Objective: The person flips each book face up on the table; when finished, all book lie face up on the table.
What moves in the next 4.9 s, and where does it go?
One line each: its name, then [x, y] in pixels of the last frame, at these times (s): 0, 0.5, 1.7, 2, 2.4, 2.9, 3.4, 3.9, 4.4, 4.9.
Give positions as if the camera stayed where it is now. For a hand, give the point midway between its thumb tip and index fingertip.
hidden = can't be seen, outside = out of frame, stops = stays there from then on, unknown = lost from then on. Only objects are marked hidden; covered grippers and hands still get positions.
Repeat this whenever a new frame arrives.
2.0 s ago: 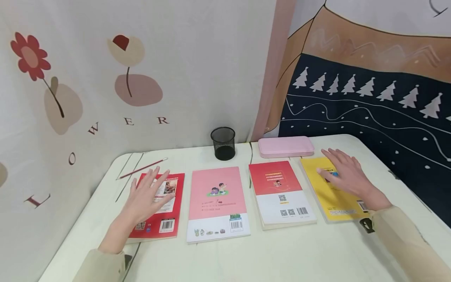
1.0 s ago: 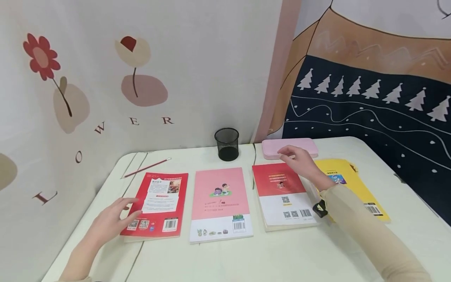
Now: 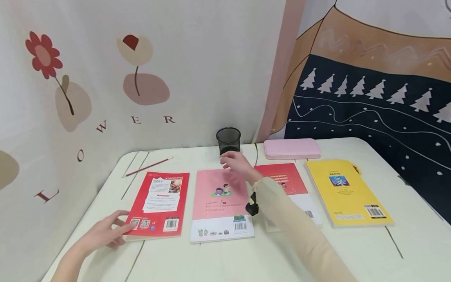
red illustrated storybook: [159, 204] [159, 204] [159, 204] [160, 205] [159, 205] [159, 204] [162, 196] [164, 192] [163, 190] [165, 184]
left hand: [124, 222] [125, 225] [123, 229] [124, 231] [124, 230] [124, 229] [125, 223] [126, 224] [121, 217] [119, 211]
right hand: [214, 158] [190, 168] [178, 176] [177, 177] [180, 171] [177, 172] [184, 167] [188, 164] [189, 161] [192, 154]

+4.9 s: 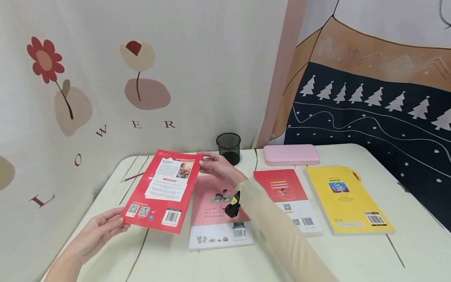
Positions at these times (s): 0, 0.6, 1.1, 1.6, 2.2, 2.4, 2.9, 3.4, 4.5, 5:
red illustrated storybook: [164, 189] [165, 188] [167, 186] [167, 185] [162, 185] [160, 183] [159, 183] [159, 183] [148, 175] [149, 194]
left hand: [117, 216] [115, 210] [118, 209] [120, 213] [121, 219] [122, 217] [119, 212] [115, 211] [106, 204] [96, 201]
right hand: [192, 158] [193, 156] [194, 156] [193, 154] [192, 153] [190, 153] [189, 155] [190, 160] [185, 175] [187, 179]

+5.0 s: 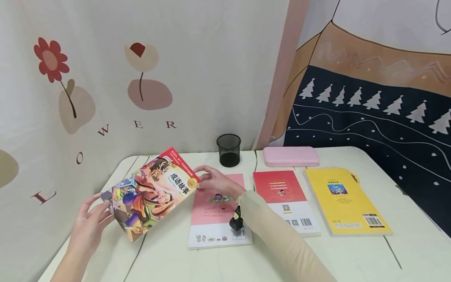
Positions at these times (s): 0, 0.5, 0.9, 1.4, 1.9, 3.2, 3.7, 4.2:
red illustrated storybook: [150, 193] [156, 197] [160, 199] [162, 206] [162, 209] [157, 210] stops
left hand: [97, 199] [108, 206] [115, 215] [118, 229] [120, 233] [114, 239] [131, 221] [160, 214]
right hand: [188, 179] [191, 174] [191, 170] [188, 174] [185, 179] [187, 177] [207, 167] [224, 166]

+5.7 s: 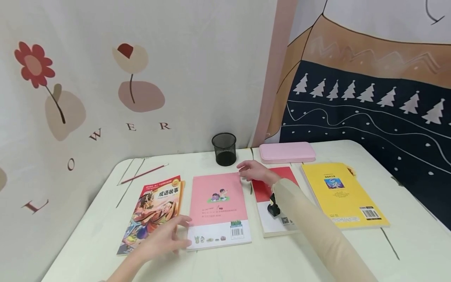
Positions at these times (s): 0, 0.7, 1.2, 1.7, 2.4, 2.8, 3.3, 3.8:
pink book with cartoon children: [218, 210] [218, 210] [218, 210] [218, 210] [220, 206] [219, 204] stops
left hand: [186, 233] [187, 233] [185, 234] [186, 236] [186, 229] [185, 226] [185, 222] [184, 218]
right hand: [232, 171] [230, 172] [229, 174] [230, 171] [233, 168] [235, 165] [236, 167] [240, 164]

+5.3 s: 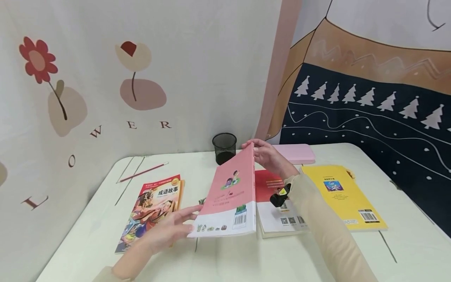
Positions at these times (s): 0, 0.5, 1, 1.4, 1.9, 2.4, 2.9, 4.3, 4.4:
pink book with cartoon children: [228, 194] [227, 192] [225, 187] [223, 184] [219, 186] [214, 190] [211, 200] [214, 210] [214, 210]
left hand: [192, 218] [196, 224] [196, 226] [196, 226] [195, 231] [199, 239] [206, 244] [221, 260] [221, 261]
right hand: [244, 146] [243, 143] [244, 140] [243, 141] [237, 140] [225, 142] [212, 151] [200, 170] [200, 171]

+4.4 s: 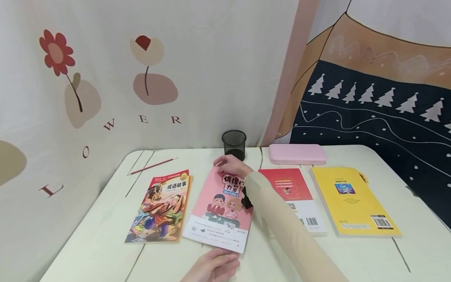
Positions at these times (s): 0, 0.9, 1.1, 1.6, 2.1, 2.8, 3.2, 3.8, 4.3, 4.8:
left hand: [227, 257] [211, 243] [202, 234] [186, 225] [180, 230] [179, 231] [180, 231] [181, 231] [183, 240] [184, 239]
right hand: [209, 168] [224, 167] [230, 171] [242, 177] [248, 183] [246, 182] [246, 183] [245, 184] [241, 179] [240, 174]

